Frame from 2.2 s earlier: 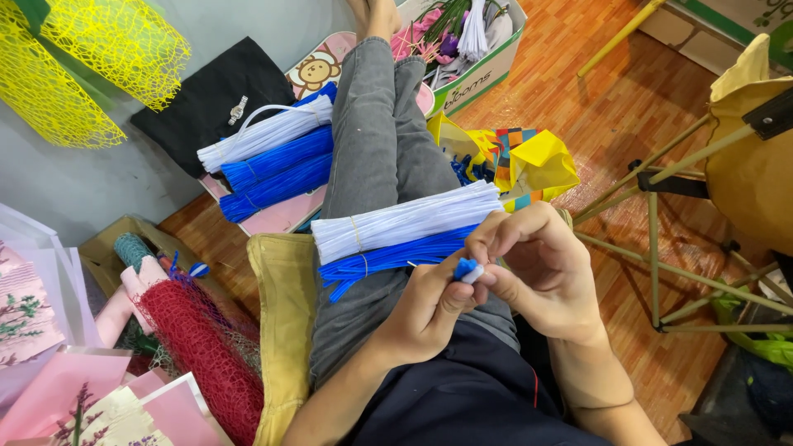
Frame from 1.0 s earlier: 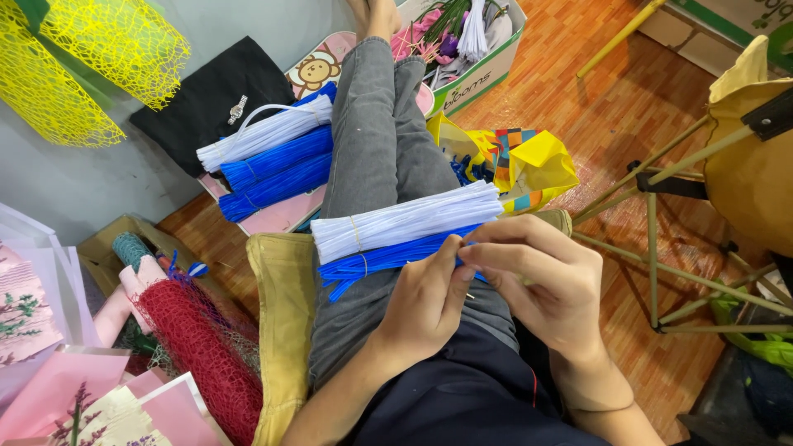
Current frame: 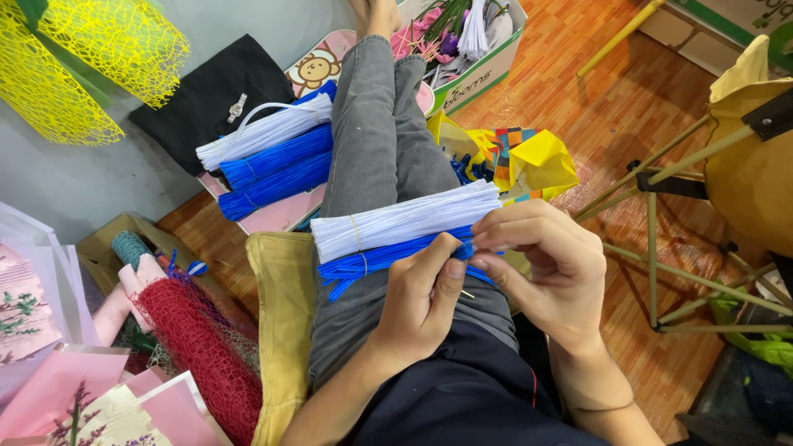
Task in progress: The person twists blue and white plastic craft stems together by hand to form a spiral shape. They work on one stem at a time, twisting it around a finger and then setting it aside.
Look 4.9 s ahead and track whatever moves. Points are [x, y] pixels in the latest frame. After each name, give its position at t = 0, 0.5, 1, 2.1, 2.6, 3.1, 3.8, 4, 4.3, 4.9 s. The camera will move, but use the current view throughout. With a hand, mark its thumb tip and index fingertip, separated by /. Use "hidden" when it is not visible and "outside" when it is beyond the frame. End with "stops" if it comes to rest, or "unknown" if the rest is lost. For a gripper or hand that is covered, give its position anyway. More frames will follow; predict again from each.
folded blue and white craft stems: [462, 250] [459, 250] [460, 253] [462, 259] [387, 242] [340, 250] [330, 242] [330, 236] [331, 240] [321, 242]
left hand: [448, 257]/[465, 277] [446, 258]/[461, 280] [449, 260]/[461, 286] [470, 259]/[476, 269] [338, 224]/[371, 247] [269, 238]/[300, 249] [252, 225]/[278, 237] [252, 218]/[280, 230] [253, 220]/[275, 237] [240, 221]/[263, 239]
right hand: [471, 252]/[477, 241] [470, 256]/[471, 258] [470, 254]/[468, 260] [462, 259]/[469, 258] [419, 263]/[419, 248] [392, 290]/[377, 266] [377, 272]/[387, 269] [381, 261]/[392, 261] [383, 263]/[391, 255] [380, 262]/[384, 267]

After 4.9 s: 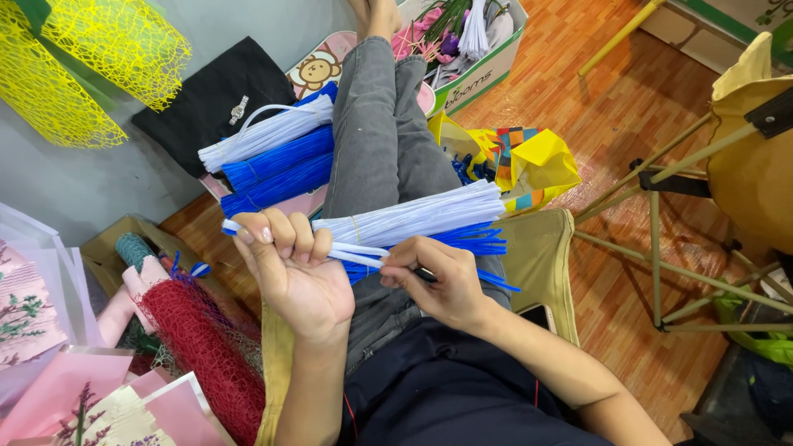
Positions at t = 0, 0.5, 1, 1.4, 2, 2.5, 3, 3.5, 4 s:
folded blue and white craft stems: [322, 247] [322, 247] [324, 246] [334, 245] [380, 252] [387, 254] [395, 231] [403, 217] [399, 209]
left hand: [241, 226]/[264, 244] [244, 227]/[268, 243] [245, 227]/[270, 244] [257, 226]/[283, 240] [357, 194]/[379, 206] [369, 195]/[392, 203] [386, 194]/[409, 207] [399, 199]/[430, 206] [414, 207]/[429, 220]
right hand: [381, 266]/[385, 271] [380, 270]/[386, 271] [382, 268]/[396, 262] [384, 258]/[416, 268] [401, 265]/[382, 270] [397, 263]/[393, 270] [395, 259]/[399, 253] [402, 242]/[404, 243] [397, 240]/[401, 240]

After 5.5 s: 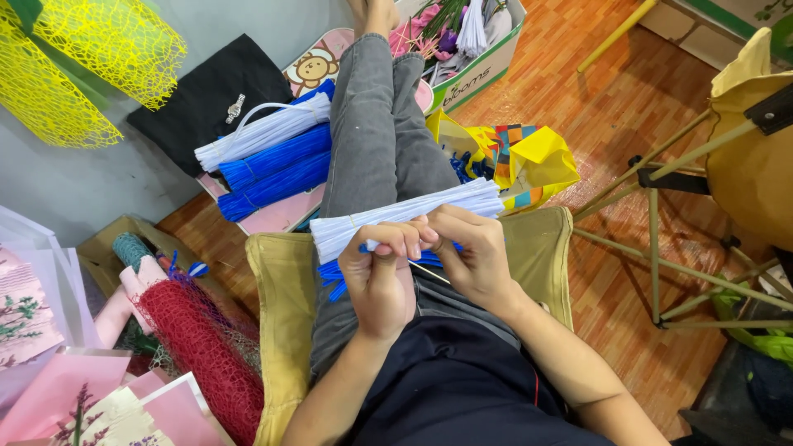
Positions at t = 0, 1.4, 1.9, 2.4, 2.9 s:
folded blue and white craft stems: [390, 245] [397, 213] [405, 213] [413, 207] [411, 200]
left hand: [380, 238]/[405, 258] [355, 194]/[394, 195] [383, 202]/[410, 175] [386, 191]/[416, 173] [411, 197]/[424, 178]
right hand: [419, 229]/[422, 249] [406, 216]/[407, 209] [415, 215]/[412, 199] [422, 209]/[420, 197] [425, 207]/[426, 199]

